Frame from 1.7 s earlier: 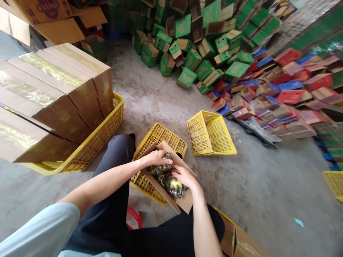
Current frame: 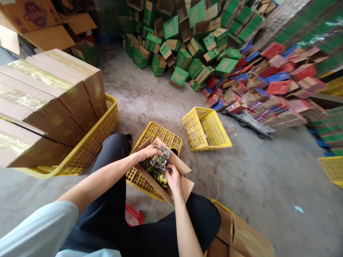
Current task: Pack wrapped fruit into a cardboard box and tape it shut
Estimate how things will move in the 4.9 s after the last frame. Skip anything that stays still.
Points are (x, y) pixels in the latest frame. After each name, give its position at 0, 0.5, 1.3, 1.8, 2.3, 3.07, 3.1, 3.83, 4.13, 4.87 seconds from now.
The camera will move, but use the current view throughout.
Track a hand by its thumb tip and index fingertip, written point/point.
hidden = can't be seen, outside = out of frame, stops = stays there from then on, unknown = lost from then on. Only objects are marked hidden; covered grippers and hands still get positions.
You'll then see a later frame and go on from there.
plastic-wrapped green fruit: (158, 166) (158, 165) (159, 167) (160, 168) (161, 168) (163, 169) (162, 169) (158, 169) (159, 168) (166, 171)
left hand: (163, 154)/(163, 153) (164, 154)/(162, 152) (164, 158)/(162, 156) (164, 162)/(163, 159) (167, 164)/(165, 161) (168, 156)/(166, 154) (168, 156)/(166, 154) (163, 147)/(164, 146) (157, 154)/(159, 153) (161, 158)/(161, 154)
right hand: (167, 170)/(165, 167) (166, 168)/(164, 165) (171, 173)/(170, 168) (175, 174)/(171, 170) (169, 170)/(175, 162) (167, 181)/(167, 179) (167, 180)/(167, 179) (163, 166)/(164, 169) (163, 170)/(165, 163) (157, 156)/(153, 156)

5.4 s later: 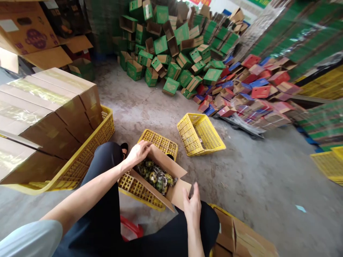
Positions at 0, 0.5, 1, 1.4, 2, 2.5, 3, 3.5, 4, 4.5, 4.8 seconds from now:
left hand: (149, 149)/(152, 145) (139, 158)/(141, 145) (142, 154)/(141, 144) (139, 153)/(140, 152) (145, 157)/(143, 155) (143, 158)/(140, 150) (144, 160)/(141, 154) stops

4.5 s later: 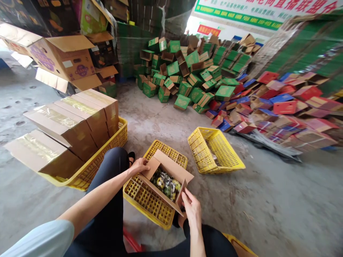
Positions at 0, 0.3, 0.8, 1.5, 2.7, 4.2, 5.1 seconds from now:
left hand: (149, 168)/(148, 163) (149, 169)/(148, 163) (149, 169)/(149, 160) (147, 169)/(152, 165) (150, 173)/(153, 168) (152, 157)/(152, 164) (148, 170)/(152, 159)
right hand: (183, 191)/(183, 188) (182, 192)/(182, 188) (179, 191)/(181, 186) (178, 192)/(179, 185) (183, 200)/(176, 193) (180, 200)/(179, 193) (181, 196)/(181, 192)

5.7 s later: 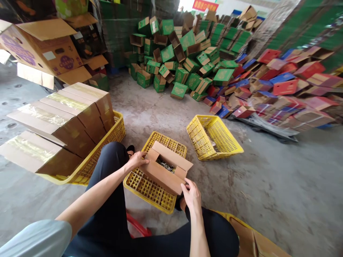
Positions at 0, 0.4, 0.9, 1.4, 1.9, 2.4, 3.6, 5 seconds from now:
right hand: (183, 183)/(183, 179) (182, 183)/(186, 176) (183, 182)/(189, 168) (188, 177)/(190, 170) (192, 172)/(188, 174) (186, 175)/(186, 177) (184, 178)/(185, 178) (184, 179)/(184, 179)

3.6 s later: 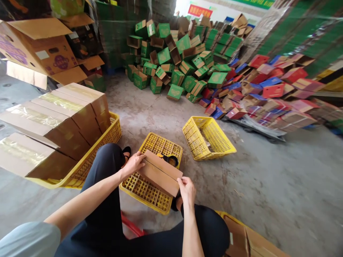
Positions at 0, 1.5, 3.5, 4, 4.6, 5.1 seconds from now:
left hand: (143, 164)/(147, 157) (144, 159)/(147, 157) (145, 157)/(145, 152) (146, 157)/(145, 153) (147, 157)/(143, 153) (150, 157)/(145, 152)
right hand: (179, 178)/(180, 178) (180, 179)/(180, 179) (180, 181)/(180, 180) (177, 178)/(179, 181) (176, 173)/(181, 176) (173, 172)/(187, 176)

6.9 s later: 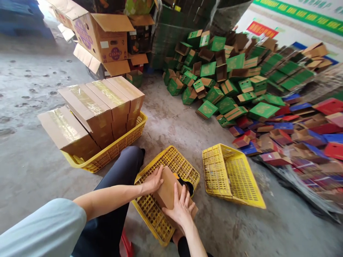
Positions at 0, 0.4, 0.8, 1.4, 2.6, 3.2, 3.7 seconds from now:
small brown cardboard box: (171, 193) (172, 193) (172, 193) (172, 195) (173, 198) (173, 197) (173, 200)
right hand: (167, 209)/(176, 184) (167, 209)/(176, 185) (165, 211)/(176, 184) (166, 208)/(175, 184) (172, 185)/(178, 176) (172, 184)/(178, 175) (195, 210)/(204, 213)

